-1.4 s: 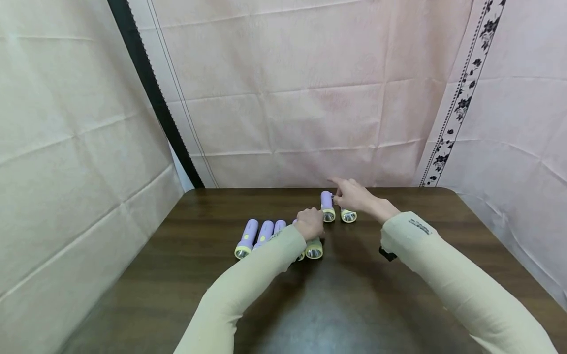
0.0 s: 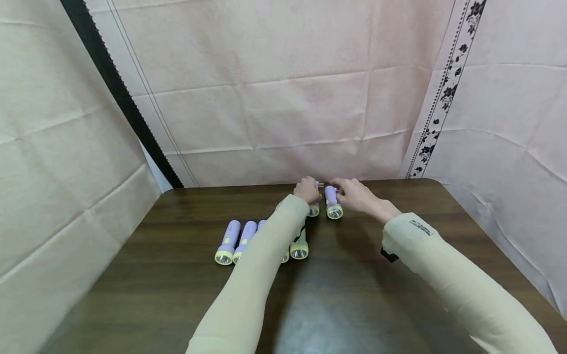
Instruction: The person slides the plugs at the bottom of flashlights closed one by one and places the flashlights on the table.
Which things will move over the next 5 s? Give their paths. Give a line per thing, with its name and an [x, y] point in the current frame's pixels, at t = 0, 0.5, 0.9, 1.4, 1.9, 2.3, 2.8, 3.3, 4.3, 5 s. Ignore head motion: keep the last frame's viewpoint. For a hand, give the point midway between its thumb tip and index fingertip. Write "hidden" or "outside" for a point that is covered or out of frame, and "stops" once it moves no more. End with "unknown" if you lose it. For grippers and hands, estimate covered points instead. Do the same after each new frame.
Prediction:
purple flashlight with yellow rim: [314, 203] [306, 179] [305, 181] [303, 186] [303, 189] [294, 188] [236, 205] [210, 229] [211, 240] [211, 240]
left hand: [314, 191] [308, 176] [308, 178] [306, 181] [306, 185] [296, 182] [247, 190] [221, 212] [228, 200] [333, 192]
right hand: [332, 188] [330, 173] [324, 176] [318, 179] [317, 180] [314, 184] [320, 189] [320, 194] [324, 194] [348, 189]

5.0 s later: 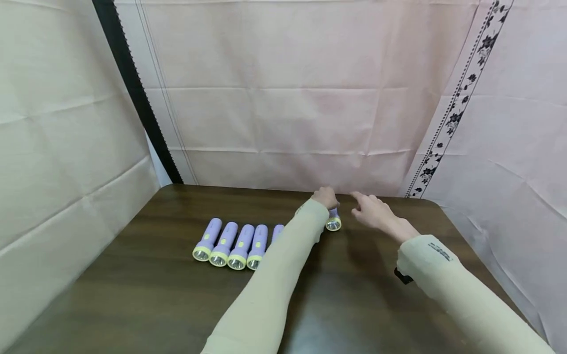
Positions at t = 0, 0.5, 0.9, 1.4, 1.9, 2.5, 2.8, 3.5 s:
purple flashlight with yellow rim: [333, 216] [334, 217] [327, 200] [326, 199] [322, 203] [322, 212] [320, 229] [314, 256]
left hand: [334, 203] [333, 212] [328, 200] [329, 196] [327, 196] [328, 198] [328, 210] [321, 236]
right hand: [350, 201] [351, 204] [352, 196] [344, 196] [336, 197] [337, 197] [342, 193] [338, 199]

